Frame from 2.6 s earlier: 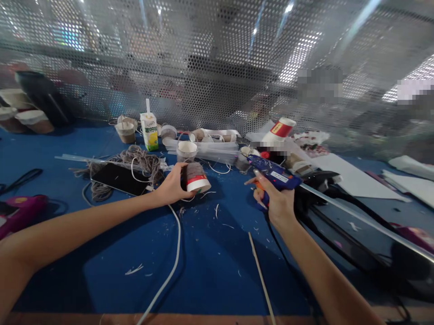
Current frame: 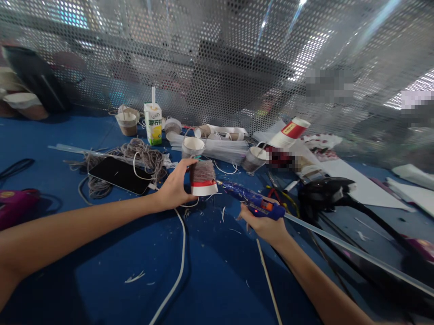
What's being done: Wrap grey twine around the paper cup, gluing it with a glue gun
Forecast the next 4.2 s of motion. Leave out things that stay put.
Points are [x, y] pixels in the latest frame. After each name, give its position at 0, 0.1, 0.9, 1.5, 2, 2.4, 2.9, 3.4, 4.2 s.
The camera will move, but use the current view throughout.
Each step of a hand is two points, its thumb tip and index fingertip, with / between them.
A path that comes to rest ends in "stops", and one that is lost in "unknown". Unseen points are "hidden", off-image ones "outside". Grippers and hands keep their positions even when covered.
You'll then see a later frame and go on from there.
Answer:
red and white paper cup wrapped in twine: [203, 178] [203, 178] [205, 180] [208, 202] [208, 204] [207, 211] stops
blue hot glue gun: [254, 200] [254, 200] [243, 196] [243, 207] stops
grey twine strand: hidden hidden hidden [206, 172] [218, 176] [210, 187] [225, 183] [233, 185] [232, 197]
left hand: [198, 193]/[198, 163] [198, 193]/[199, 162] [200, 196]/[199, 163] [196, 218]/[209, 180] [197, 218]/[212, 184] [195, 224]/[214, 191] [197, 231]/[212, 186] [201, 231]/[212, 188] [200, 227]/[214, 180]
right hand: [238, 203]/[246, 211] [239, 203]/[246, 211] [232, 204]/[248, 199] [206, 168]/[205, 172] [217, 160]/[220, 173] [202, 180]/[219, 188] [229, 175]/[231, 190] [244, 183]/[242, 195] [246, 196]/[236, 200]

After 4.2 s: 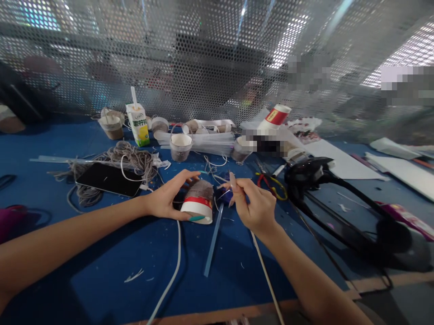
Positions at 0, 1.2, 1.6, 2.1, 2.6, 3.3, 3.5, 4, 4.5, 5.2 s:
red and white paper cup wrapped in twine: [199, 201] [192, 175] [201, 194] stops
grey twine strand: [221, 187] [214, 169] [216, 183] [212, 182] [210, 186] [210, 187] [210, 187] [211, 188] stops
left hand: [194, 219]/[203, 173] [190, 199]/[181, 156] [197, 218]/[206, 176] [196, 206]/[206, 176] [195, 206]/[196, 168] [194, 208]/[195, 173] [195, 209]/[193, 173] [196, 208]/[194, 181] stops
right hand: [234, 184]/[225, 189] [217, 152]/[218, 166] [224, 172]/[224, 182] [217, 178]/[218, 189] [215, 180]/[218, 194] [214, 181]/[215, 196] [212, 183]/[216, 197] [215, 183]/[221, 196] [215, 184]/[219, 196] [217, 187]/[222, 199]

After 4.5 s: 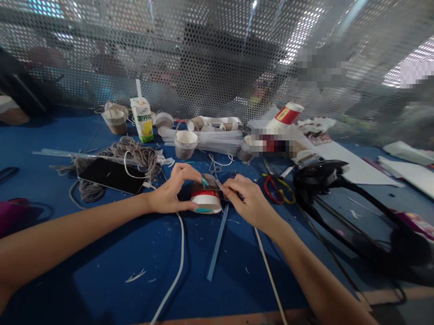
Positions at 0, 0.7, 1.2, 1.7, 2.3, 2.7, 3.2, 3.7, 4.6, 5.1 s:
red and white paper cup wrapped in twine: [206, 194] [206, 194] [206, 194] [206, 194] [205, 193] [204, 191] [207, 190] [208, 190] [201, 179] [202, 177]
grey twine strand: [218, 190] [219, 191] [220, 191] [220, 191] [219, 193] [220, 194] [222, 194] [223, 194] [219, 198] [219, 199]
left hand: [201, 210]/[203, 182] [201, 208]/[202, 184] [202, 209]/[203, 183] [202, 209]/[203, 185] [198, 210]/[207, 168] [193, 207]/[208, 168] [194, 210]/[205, 172] [193, 212]/[205, 174] [189, 199]/[196, 163] [191, 198]/[194, 162]
right hand: [221, 185]/[225, 198] [222, 188]/[227, 200] [222, 188]/[227, 201] [220, 189]/[224, 199] [220, 189]/[227, 202] [222, 189]/[230, 203] [221, 191]/[226, 204] [223, 190]/[225, 199] [232, 196]/[216, 200] [264, 181]/[248, 196]

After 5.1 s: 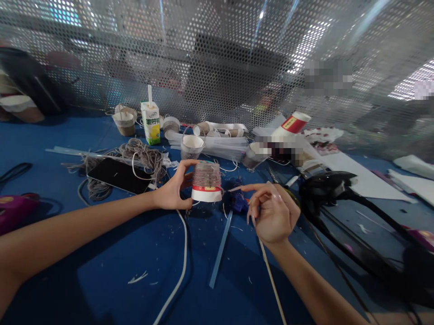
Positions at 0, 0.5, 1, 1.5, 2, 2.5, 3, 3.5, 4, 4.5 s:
red and white paper cup wrapped in twine: [207, 182] [208, 183] [211, 184] [209, 196] [204, 174] [195, 164] [206, 177] [197, 166] [196, 168] [201, 174]
blue hot glue gun: [238, 202] [238, 202] [238, 202] [238, 202] [238, 202] [238, 202] [238, 202] [238, 202] [238, 202] [247, 194]
grey twine strand: [224, 205] [223, 204] [226, 206] [223, 201] [221, 196] [213, 181] [217, 194] [217, 180] [214, 188] [217, 196]
left hand: [195, 202]/[200, 167] [195, 201]/[201, 167] [198, 204]/[201, 169] [201, 213]/[211, 170] [204, 194]/[194, 160] [200, 185]/[181, 152] [202, 197]/[198, 161] [198, 185]/[186, 153] [192, 178]/[190, 158] [193, 186]/[200, 156]
right hand: [271, 190]/[254, 204] [236, 199]/[222, 209] [256, 193]/[260, 185] [210, 213]/[232, 181] [247, 216]/[251, 191] [252, 210]/[246, 192] [228, 198]/[231, 216] [271, 170]/[271, 192] [253, 193]/[256, 181] [249, 200]/[249, 199]

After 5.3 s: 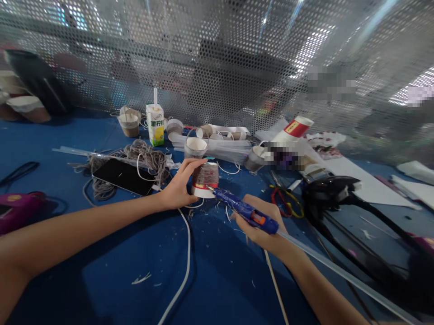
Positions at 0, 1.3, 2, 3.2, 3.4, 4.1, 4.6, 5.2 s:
blue hot glue gun: [247, 211] [254, 210] [263, 206] [241, 202] stops
left hand: [196, 193]/[209, 160] [200, 192]/[203, 162] [203, 193]/[200, 159] [199, 192]/[205, 158] [200, 193]/[205, 159] [202, 194]/[209, 161] [203, 196]/[206, 163] [205, 197]/[201, 163]
right hand: [237, 210]/[241, 220] [244, 211]/[256, 220] [252, 206]/[260, 217] [245, 213]/[243, 194] [226, 226]/[226, 221] [250, 199]/[245, 205] [239, 203]/[233, 211] [262, 195]/[253, 207]

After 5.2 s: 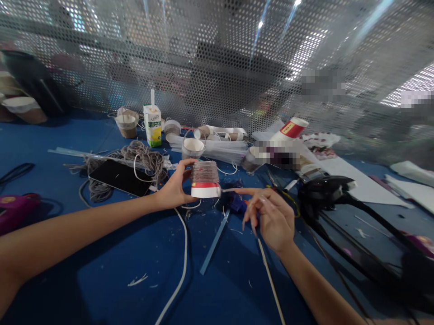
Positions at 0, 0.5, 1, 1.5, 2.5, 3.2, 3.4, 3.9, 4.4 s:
red and white paper cup wrapped in twine: [205, 180] [207, 182] [209, 195] [207, 185] [208, 185] [208, 188] [204, 175] stops
blue hot glue gun: [237, 202] [237, 202] [237, 202] [237, 202] [237, 202] [237, 202] [237, 202] [243, 205] [251, 195]
grey twine strand: [220, 198] [223, 204] [217, 209] [212, 198] [223, 198] [223, 206] [218, 192] stops
left hand: [202, 197]/[198, 163] [202, 201]/[197, 165] [205, 218]/[207, 172] [205, 203]/[204, 167] [205, 204]/[203, 168] [205, 207]/[205, 170] [203, 195]/[197, 161] stops
right hand: [257, 195]/[249, 207] [256, 187]/[247, 206] [215, 216]/[235, 180] [230, 215]/[237, 189] [247, 189]/[248, 192] [259, 179]/[259, 188] [259, 181]/[263, 190] [244, 220]/[249, 207] [242, 200]/[249, 197]

